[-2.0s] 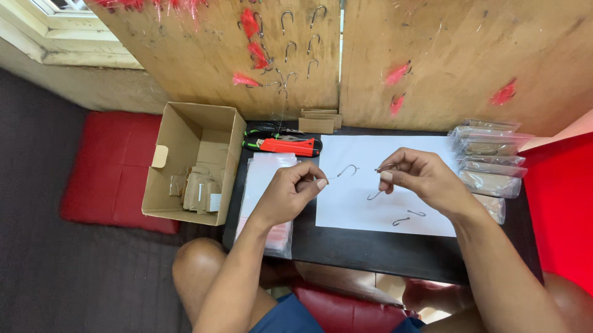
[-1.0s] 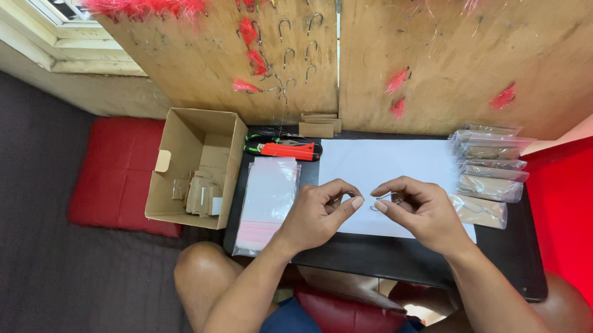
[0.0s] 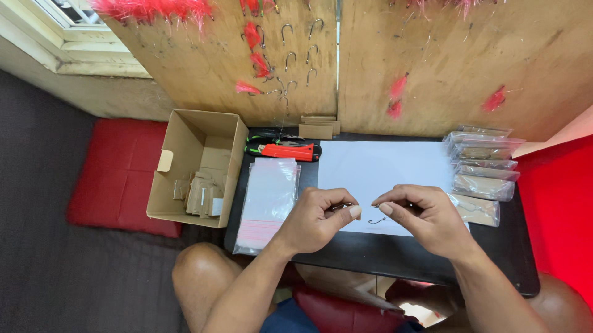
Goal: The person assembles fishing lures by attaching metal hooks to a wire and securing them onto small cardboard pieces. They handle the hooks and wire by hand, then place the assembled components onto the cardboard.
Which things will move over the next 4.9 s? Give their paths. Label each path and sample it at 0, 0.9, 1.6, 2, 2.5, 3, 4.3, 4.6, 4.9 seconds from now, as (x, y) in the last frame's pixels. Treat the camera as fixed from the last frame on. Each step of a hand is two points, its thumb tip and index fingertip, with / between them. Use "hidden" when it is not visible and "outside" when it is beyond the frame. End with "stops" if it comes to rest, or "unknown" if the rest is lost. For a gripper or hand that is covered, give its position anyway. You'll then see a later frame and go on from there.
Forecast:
wire rig with metal fishing hooks: (375, 213) (377, 208) (378, 201) (381, 197) (399, 203) (402, 202) (403, 201) (402, 198) (392, 180)
left hand: (358, 207)/(359, 218) (360, 200)/(368, 198) (361, 203)/(365, 194) (359, 194)/(343, 210) (346, 188)/(346, 196) (342, 184)/(340, 194) (332, 178)/(331, 186) (318, 158)/(320, 169) (312, 169)/(311, 178)
right hand: (382, 206)/(373, 208) (383, 204)/(373, 197) (381, 200)/(377, 204) (385, 197)/(385, 204) (399, 190)/(396, 195) (403, 188)/(404, 196) (404, 179)/(398, 184) (399, 175)/(392, 162) (382, 148)/(376, 138)

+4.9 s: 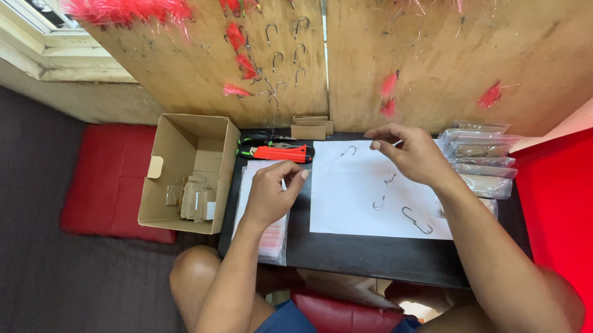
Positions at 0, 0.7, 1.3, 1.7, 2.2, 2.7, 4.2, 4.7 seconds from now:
wire rig with metal fishing hooks: (387, 180) (383, 190) (393, 177) (389, 186) (391, 191) (394, 193) (388, 192) (388, 191)
left hand: (305, 171)/(304, 180) (325, 210)/(318, 213) (386, 197)/(377, 192) (389, 188)/(382, 190) (395, 181)/(393, 185) (395, 184)/(388, 185) (400, 236)/(402, 233) (413, 242)/(414, 237)
right hand: (377, 147)/(370, 136) (404, 193)/(402, 183) (417, 224)/(420, 217) (418, 230)/(423, 229) (413, 246)/(410, 249) (417, 238)/(412, 242) (415, 236)/(411, 237) (413, 234)/(410, 239)

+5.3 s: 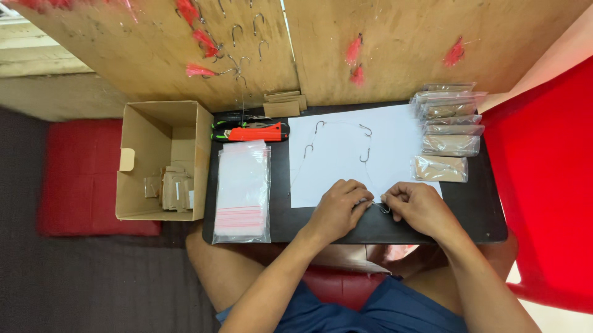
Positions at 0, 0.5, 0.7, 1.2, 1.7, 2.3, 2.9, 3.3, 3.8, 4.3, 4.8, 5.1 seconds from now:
wire rig with metal fishing hooks: (365, 159) (363, 158) (364, 158) (363, 158) (362, 158) (363, 157) (364, 158) (364, 158) (363, 161) (379, 147) (362, 127) (391, 139)
small brown cardboard piece: hidden hidden hidden (290, 98) (290, 93) (314, 128) (338, 127) (326, 132) (337, 138) (344, 150) (356, 161) (354, 167)
left hand: (369, 202)/(370, 199) (312, 155)/(312, 150) (283, 116)/(286, 111) (281, 98)/(282, 97) (273, 100)/(280, 96) (295, 130)/(296, 128) (335, 128)/(332, 124) (324, 131)/(320, 131) (337, 139)/(332, 133) (340, 149)/(337, 140) (351, 160)/(351, 149) (349, 162)/(350, 153)
right hand: (386, 202)/(385, 205) (386, 199)/(386, 203) (391, 191)/(391, 194) (381, 183)/(380, 183) (382, 180)/(380, 181) (385, 176)/(381, 175) (357, 116)/(356, 113) (363, 131)/(362, 126) (370, 207)/(378, 199) (384, 136)/(385, 134) (362, 131)/(362, 130) (403, 128)/(398, 128)

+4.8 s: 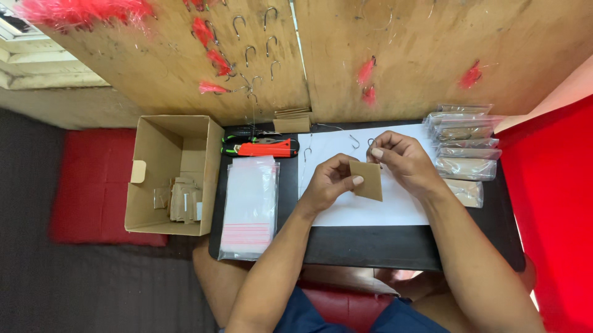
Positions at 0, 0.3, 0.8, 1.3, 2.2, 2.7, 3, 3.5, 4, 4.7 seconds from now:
wire rig with metal fishing hooks: (372, 146) (403, 161) (402, 157) (372, 159) (355, 181) (358, 186) (339, 184) (336, 184) (330, 208) (332, 201)
small brown cardboard piece: (366, 180) (363, 186) (377, 186) (386, 184) (365, 146) (357, 137) (351, 137) (347, 142) (357, 139) (356, 131)
left hand: (361, 180)/(361, 168) (359, 181)/(359, 172) (371, 184)/(374, 172) (380, 182)/(379, 145) (359, 145)/(351, 125) (350, 134)/(342, 119) (341, 133)/(335, 119) (338, 137)/(331, 123) (350, 135)/(341, 120) (359, 138)/(353, 132)
right hand: (372, 150)/(373, 150) (415, 150)/(411, 149) (412, 151)/(415, 147) (383, 169)/(386, 163) (373, 168)/(365, 160) (365, 167)/(359, 166) (365, 168)/(359, 169) (365, 166)/(360, 171) (365, 160)/(365, 172) (362, 163)/(360, 167)

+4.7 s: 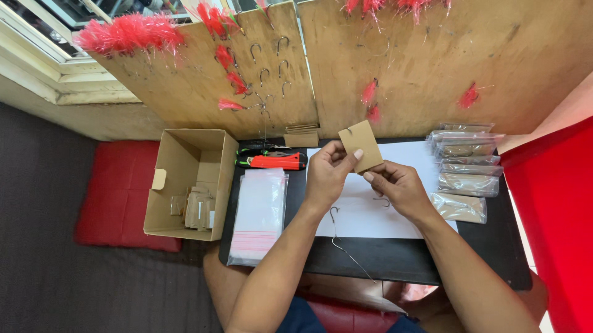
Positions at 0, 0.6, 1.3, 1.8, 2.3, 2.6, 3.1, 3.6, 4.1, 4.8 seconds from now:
wire rig with metal fishing hooks: (337, 212) (336, 210) (345, 215) (358, 220) (357, 228) (350, 235) (362, 195) (364, 197) (370, 205) (391, 195)
small brown cardboard piece: (360, 146) (352, 139) (342, 148) (340, 160) (344, 168) (319, 161) (290, 151) (308, 145) (347, 147) (367, 203)
left hand: (363, 152)/(357, 147) (351, 146)/(348, 142) (338, 155)/(337, 144) (336, 166)/(336, 155) (340, 174)/(342, 163) (317, 166)/(319, 162) (289, 156)/(283, 151) (308, 151)/(304, 148) (340, 154)/(339, 146) (358, 203)/(367, 191)
right hand: (366, 176)/(364, 180) (363, 179)/(357, 179) (360, 191)/(355, 192) (358, 201)/(356, 198) (361, 204)/(359, 202) (352, 224)/(349, 219) (373, 196)/(365, 202) (374, 201)/(368, 209) (375, 215)/(379, 214) (400, 193)/(392, 191)

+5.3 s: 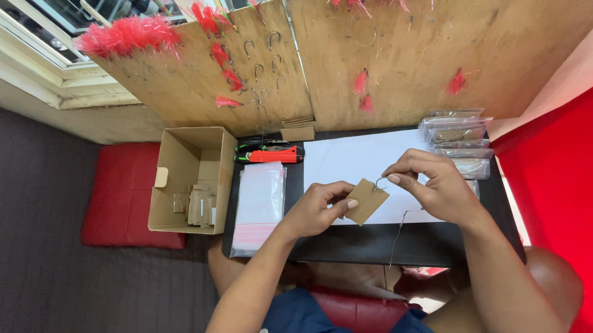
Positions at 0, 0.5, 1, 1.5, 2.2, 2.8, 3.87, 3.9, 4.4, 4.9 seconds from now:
wire rig with metal fishing hooks: (381, 185) (384, 189) (380, 192) (376, 225) (373, 214) (381, 221) (401, 150) (401, 150) (359, 166) (364, 162)
small brown cardboard piece: (364, 202) (371, 207) (372, 203) (371, 202) (364, 176) (365, 174) (357, 190) (355, 193) (355, 188) (362, 186)
left hand: (355, 201)/(362, 195) (362, 213)/(369, 202) (368, 209)/(373, 198) (368, 207)/(374, 196) (360, 184)/(353, 176) (366, 174)/(358, 154) (339, 175)/(346, 189) (343, 181)/(350, 199) (355, 197)/(355, 210) (362, 196)/(361, 213)
right hand: (389, 174)/(383, 175) (388, 175)/(383, 176) (382, 176)/(373, 186) (379, 183)/(370, 195) (368, 188)/(356, 186) (366, 182)/(357, 182) (364, 179)/(356, 178) (361, 181)/(353, 180) (363, 182)/(345, 181) (350, 183)/(348, 192)

